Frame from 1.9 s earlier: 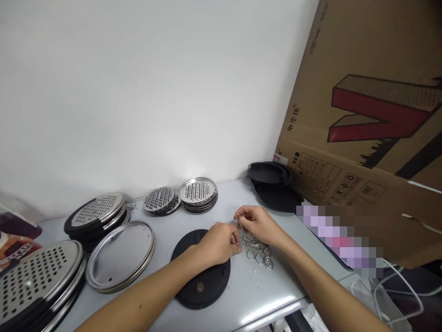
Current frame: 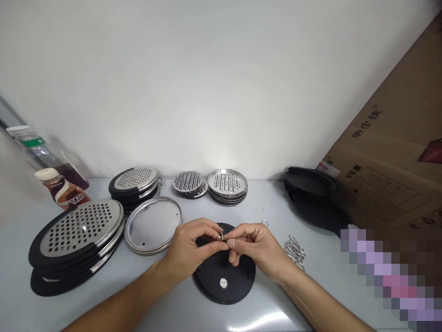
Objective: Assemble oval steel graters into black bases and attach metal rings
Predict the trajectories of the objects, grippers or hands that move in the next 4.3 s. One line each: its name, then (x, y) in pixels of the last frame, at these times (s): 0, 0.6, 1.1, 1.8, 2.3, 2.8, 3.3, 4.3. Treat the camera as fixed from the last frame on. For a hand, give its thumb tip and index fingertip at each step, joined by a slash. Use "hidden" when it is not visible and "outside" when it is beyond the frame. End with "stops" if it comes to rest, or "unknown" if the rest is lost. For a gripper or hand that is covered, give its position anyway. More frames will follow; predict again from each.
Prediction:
small metal ring: (222, 237) (223, 233) (221, 235) (220, 240) (220, 244) (219, 236) (229, 241) (223, 220)
metal wire hook clip: (226, 239) (226, 236) (225, 235) (226, 240) (224, 244) (225, 236) (229, 234) (227, 220)
left hand: (226, 243)/(222, 242) (223, 240)/(224, 238) (222, 240)/(225, 238) (222, 240)/(225, 233) (221, 242)/(222, 242) (216, 233)/(219, 227) (222, 243)/(229, 240) (220, 220)/(225, 219)
right hand: (229, 243)/(224, 241) (228, 241)/(225, 235) (232, 241)/(224, 236) (231, 244)/(224, 241) (231, 249)/(223, 246) (235, 242)/(226, 238) (226, 250)/(225, 226) (231, 221)/(223, 219)

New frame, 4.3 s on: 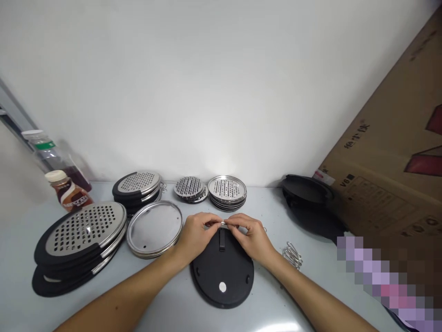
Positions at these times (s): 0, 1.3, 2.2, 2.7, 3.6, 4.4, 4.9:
round steel grater with black base: (222, 265) (222, 265) (222, 265) (222, 265) (246, 267) (244, 263) (241, 256)
small metal ring: (223, 224) (221, 227) (223, 227) (224, 226) hidden (238, 219) (237, 215)
metal wire hook clip: (227, 224) hidden hidden hidden hidden (239, 209) (238, 205)
left hand: (220, 224)/(225, 223) (215, 235)/(225, 228) (216, 235)/(230, 229) (215, 234)/(227, 226) (244, 301)/(234, 225) (204, 208)/(223, 211) (228, 258)/(228, 214)
right hand: (230, 225)/(222, 224) (231, 232)/(221, 233) (234, 233)/(227, 235) (236, 232)/(228, 230) (287, 227)/(257, 212) (292, 193)/(245, 190) (286, 191)/(244, 192)

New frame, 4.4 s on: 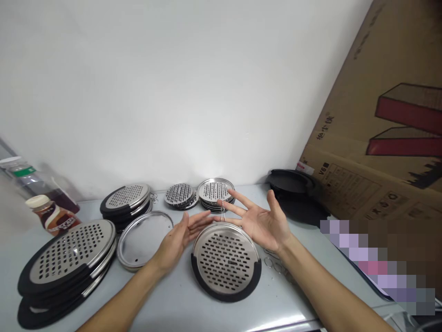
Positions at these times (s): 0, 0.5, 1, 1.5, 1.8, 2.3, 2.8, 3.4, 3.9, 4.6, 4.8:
round steel grater with black base: (226, 260) (225, 254) (218, 257) (85, 242) (68, 245) (58, 250) (66, 244) stops
plain silver round tray: (145, 238) (145, 238) (145, 238) (145, 238) (145, 238) (145, 238) (145, 238) (147, 237) (181, 241) (216, 261) (215, 262)
left hand: (190, 214)/(210, 214) (218, 259)/(215, 216) (208, 233)/(213, 221) (102, 203)/(114, 206) (85, 212)/(86, 222) (84, 214)/(84, 220) (109, 212)/(106, 209) (162, 250)/(163, 256) (194, 263)/(197, 274) (212, 284)/(217, 234) (198, 256)/(199, 228)
right hand: (268, 188)/(227, 191) (264, 187)/(228, 193) (249, 195)/(229, 199) (233, 211)/(220, 215) (231, 212)/(219, 216) (230, 214)/(218, 218) (230, 215)/(220, 221) (226, 220)/(222, 225) (233, 210)/(231, 220) (228, 251)/(221, 222) (238, 265)/(224, 221)

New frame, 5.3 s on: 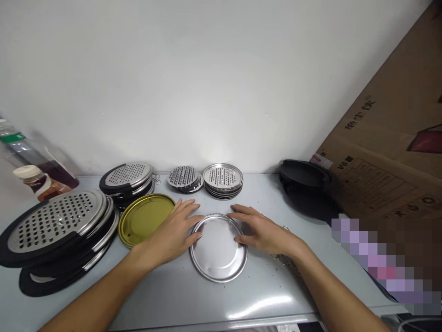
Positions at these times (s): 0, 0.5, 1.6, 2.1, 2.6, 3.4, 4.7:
small perforated steel disc: (183, 176) (183, 176) (189, 173) (186, 174) (221, 246) (218, 240) (219, 240)
left hand: (199, 232)/(207, 220) (197, 228)/(205, 220) (200, 180)/(187, 165) (198, 182)/(186, 163) (227, 282)/(234, 230) (201, 242)/(198, 233) (208, 251)/(216, 230)
right hand: (238, 239)/(228, 214) (239, 232)/(229, 218) (239, 222)/(233, 211) (238, 222)/(232, 210) (241, 215)/(235, 208) (235, 253)/(232, 242) (239, 244)/(239, 231)

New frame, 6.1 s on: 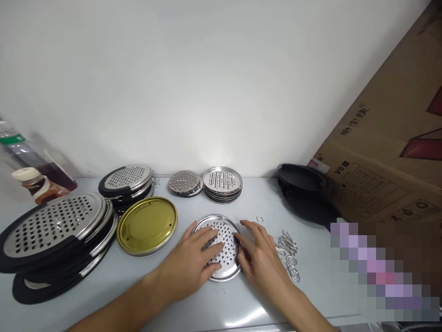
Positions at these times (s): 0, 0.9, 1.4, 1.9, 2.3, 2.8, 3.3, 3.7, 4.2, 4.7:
black plastic round base: (303, 178) (303, 178) (303, 178) (302, 175) (302, 177) (303, 176) (291, 191) (276, 211) (259, 219) (257, 219)
left hand: (218, 265)/(226, 247) (205, 260)/(202, 230) (205, 259)/(204, 230) (202, 264)/(206, 225) (209, 291)/(212, 228) (211, 289)/(210, 226) (210, 287)/(210, 226) (211, 287)/(209, 224) (210, 284)/(207, 221) (206, 283)/(208, 222)
right hand: (245, 247)/(234, 235) (244, 242)/(238, 232) (244, 242)/(236, 233) (306, 177)/(307, 172) (312, 176)/(317, 174) (316, 174)/(317, 173) unknown

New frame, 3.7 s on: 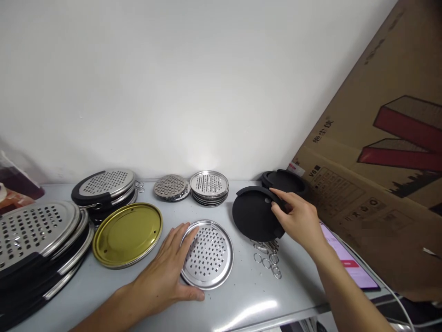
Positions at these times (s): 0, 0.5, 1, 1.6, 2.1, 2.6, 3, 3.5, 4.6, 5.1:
plain silver round tray: (207, 255) (203, 254) (202, 252) (202, 253) (200, 256) (200, 254) (196, 261) (204, 258) (206, 254) (207, 252)
small perforated steel disc: (207, 253) (203, 252) (202, 251) (202, 251) (198, 254) (197, 253) (191, 258) hidden hidden hidden
black plastic round base: (259, 213) (244, 221) (242, 221) (242, 226) stops
slotted steel grater lid: (209, 183) (209, 183) (209, 183) (209, 183) (206, 184) (206, 178) (223, 228) (207, 250) (206, 246) (207, 245)
left hand: (198, 295)/(196, 230) (196, 292)/(193, 226) (192, 291)/(195, 227) (191, 297)/(195, 229) (192, 303)/(195, 227) (194, 305)/(192, 224) (190, 294)/(178, 216) (190, 291)/(184, 218) (193, 281)/(198, 234) (192, 278)/(197, 232)
right hand: (274, 203)/(269, 190) (259, 208)/(255, 199) (258, 211)/(255, 200) (256, 216)/(254, 212) (222, 194)/(219, 195) (227, 183)/(226, 181) (247, 210)/(245, 214) (221, 223)/(218, 222) (227, 274)/(216, 227) (251, 209)/(252, 208)

